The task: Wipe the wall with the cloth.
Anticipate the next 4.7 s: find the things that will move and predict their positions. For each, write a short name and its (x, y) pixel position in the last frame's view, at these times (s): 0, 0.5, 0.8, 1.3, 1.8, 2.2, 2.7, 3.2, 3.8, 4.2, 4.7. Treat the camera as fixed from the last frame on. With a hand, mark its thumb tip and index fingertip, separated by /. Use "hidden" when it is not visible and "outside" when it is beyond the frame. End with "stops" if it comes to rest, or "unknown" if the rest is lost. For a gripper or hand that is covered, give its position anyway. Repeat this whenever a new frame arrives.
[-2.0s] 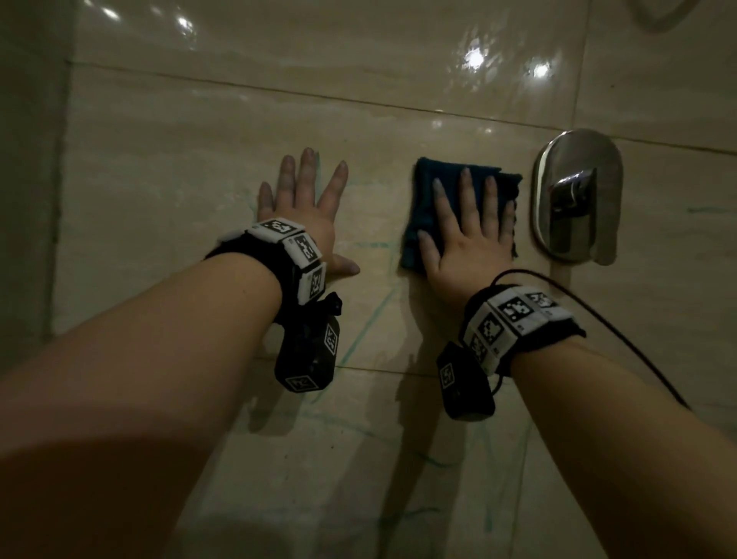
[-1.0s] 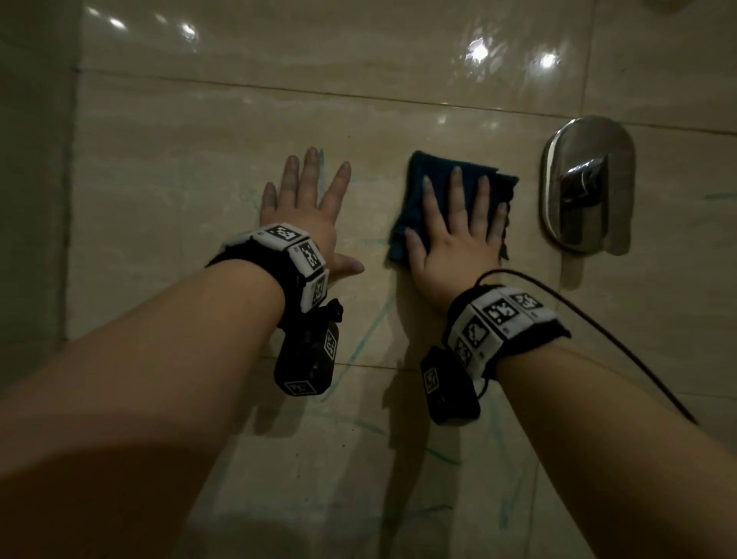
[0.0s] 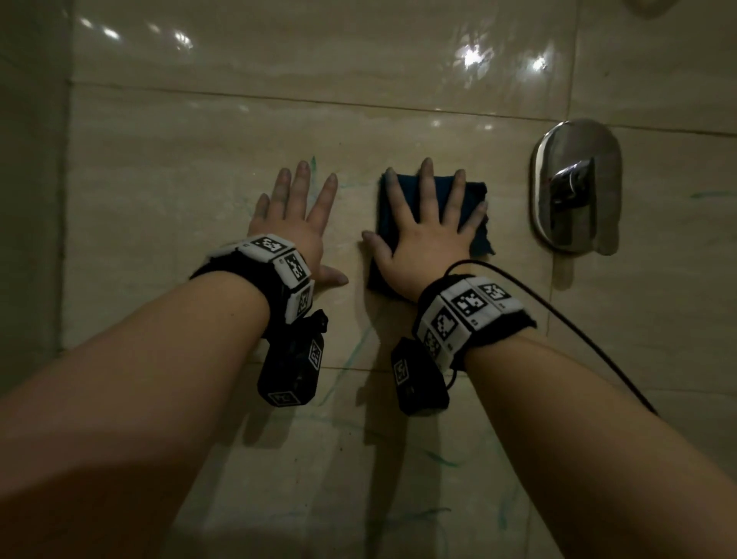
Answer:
dark blue cloth: (430, 231) (438, 248) (438, 241) (480, 223) (450, 215) (403, 237) (373, 180) (329, 242) (313, 206) (320, 207) (322, 209)
left hand: (347, 278)/(330, 173) (348, 278)/(329, 175) (345, 280)/(328, 178) (346, 280)/(329, 180) (335, 285)/(300, 180) (328, 288)/(296, 182) (283, 288)/(222, 188) (271, 296)/(223, 190) (283, 266)/(223, 170) (341, 236)/(318, 168) (355, 231)/(336, 169)
right hand: (367, 227)/(391, 167) (394, 263)/(407, 210) (391, 254)/(405, 199) (438, 243)/(446, 192) (404, 226)/(409, 170) (362, 263)/(359, 203) (324, 191)/(333, 137) (290, 273)/(279, 215) (329, 206)/(312, 154) (396, 193)/(403, 144) (385, 218)/(402, 159)

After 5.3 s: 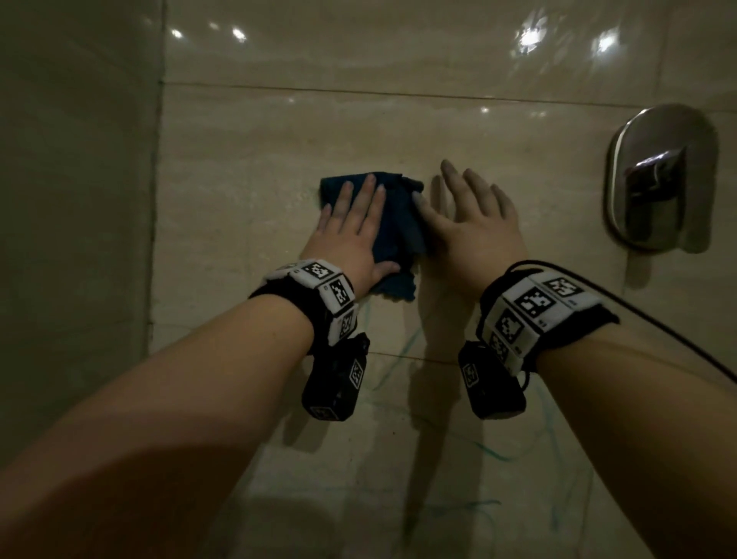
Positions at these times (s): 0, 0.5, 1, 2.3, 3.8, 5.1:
dark blue cloth: (375, 231) (373, 233) (365, 202) (358, 210) (307, 178) (259, 229)
left hand: (397, 264)/(378, 186) (392, 271)/(376, 186) (389, 228)/(374, 151) (393, 222)/(381, 164) (341, 185)/(325, 130) (291, 238)/(279, 185)
right hand: (416, 243)/(409, 185) (406, 223)/(396, 207) (434, 217)/(447, 163) (434, 217)/(447, 165) (392, 202)/(415, 149) (321, 210)/(347, 148)

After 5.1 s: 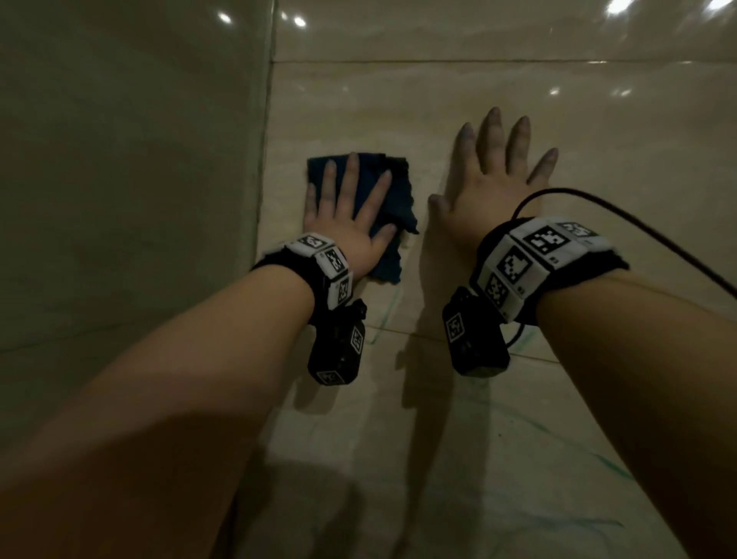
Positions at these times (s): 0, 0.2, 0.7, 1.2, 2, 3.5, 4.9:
dark blue cloth: (363, 213) (360, 217) (347, 179) (335, 219) (307, 236) (301, 297) (354, 306)
left hand: (395, 224)/(386, 167) (392, 227)/(384, 171) (377, 188)/(367, 134) (362, 229)/(356, 176) (332, 247)/(321, 197) (339, 295)/(317, 249) (397, 320)/(379, 262)
right hand: (432, 193)/(465, 125) (422, 195)/(440, 134) (418, 194)/(437, 137) (404, 203)/(413, 148) (403, 206)/(407, 155) (417, 230)/(427, 179) (456, 247)/(477, 189)

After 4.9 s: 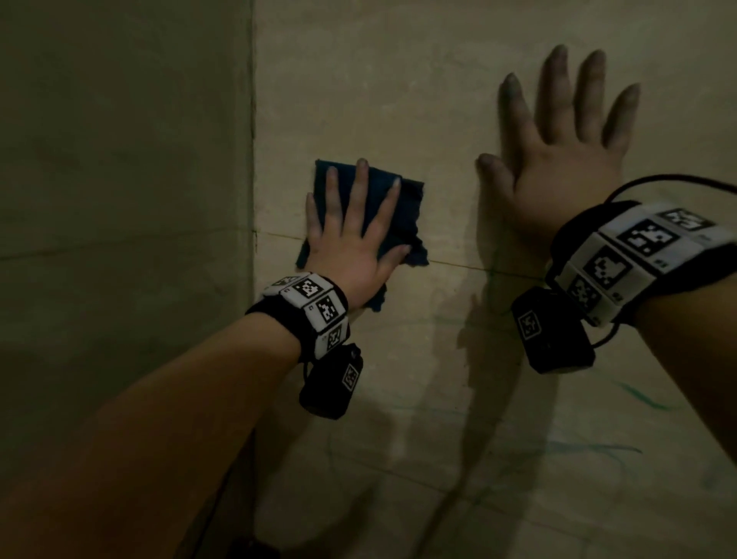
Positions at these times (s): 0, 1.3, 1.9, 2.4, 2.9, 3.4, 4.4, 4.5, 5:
dark blue cloth: (364, 229) (442, 224) (426, 224) (430, 214) (437, 219) (465, 212) (478, 252) stops
left hand: (411, 244)/(391, 177) (438, 250)/(441, 139) (393, 228)/(414, 143) (343, 163)/(358, 94) (359, 168)/(357, 104) (376, 198)/(380, 137) (412, 215)/(419, 151) stops
right hand: (482, 155)/(512, 78) (470, 256)/(467, 222) (455, 251)/(456, 224) (409, 244)/(422, 217) (409, 245)/(413, 190) (441, 225)/(443, 167) (454, 272)/(452, 217) (443, 269)/(450, 215) (429, 268)/(442, 210)

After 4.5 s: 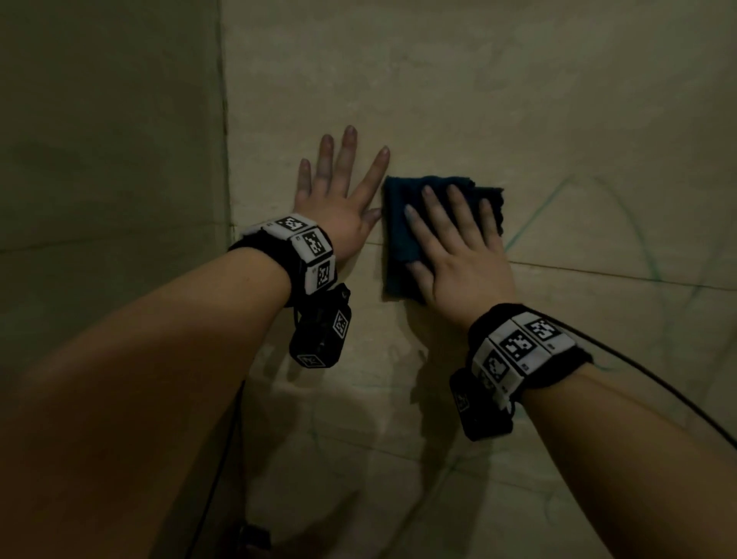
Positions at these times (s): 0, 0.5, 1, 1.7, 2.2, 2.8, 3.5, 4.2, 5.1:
dark blue cloth: (442, 236) (442, 237) (469, 239) (499, 249) (523, 207) (553, 249) (600, 254) (628, 232) (697, 222)
left hand: (380, 206)/(382, 146) (379, 207)/(381, 147) (384, 217)/(386, 156) (418, 219)/(428, 157) (423, 221)/(430, 160) (477, 210)/(488, 145) (492, 220)/(486, 147) (531, 246)/(546, 127) (539, 266)/(574, 129)
right hand: (409, 254)/(415, 204) (397, 254)/(406, 200) (431, 251)/(439, 199) (461, 259)/(469, 209) (483, 218)/(495, 164) (515, 256)/(526, 203) (553, 264)/(575, 209) (585, 244)/(613, 187) (648, 234)/(684, 177)

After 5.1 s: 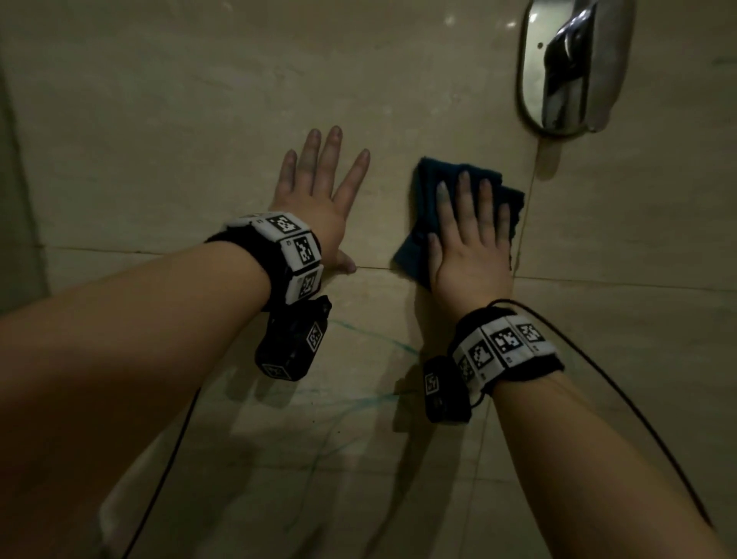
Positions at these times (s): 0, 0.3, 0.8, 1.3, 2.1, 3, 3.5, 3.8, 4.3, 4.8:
dark blue cloth: (463, 221) (470, 261) (500, 229) (502, 254) (499, 256) (489, 333) (483, 303) (480, 303) (478, 307) (466, 348)
left hand: (358, 267)/(360, 146) (393, 265)/(401, 155) (396, 264)/(398, 161) (399, 261)/(397, 169) (402, 269)/(400, 198) (406, 334)/(407, 268) (387, 346)/(394, 270) (376, 351)/(389, 280) (379, 353)/(390, 282) (386, 355)/(389, 285)
right hand: (432, 233)/(450, 186) (442, 267)/(457, 221) (469, 238)/(485, 193) (469, 259)/(493, 214) (473, 268)/(493, 221) (458, 346)/(463, 303) (449, 316)/(463, 271) (447, 319)/(468, 271) (446, 326)/(464, 276) (435, 362)/(436, 315)

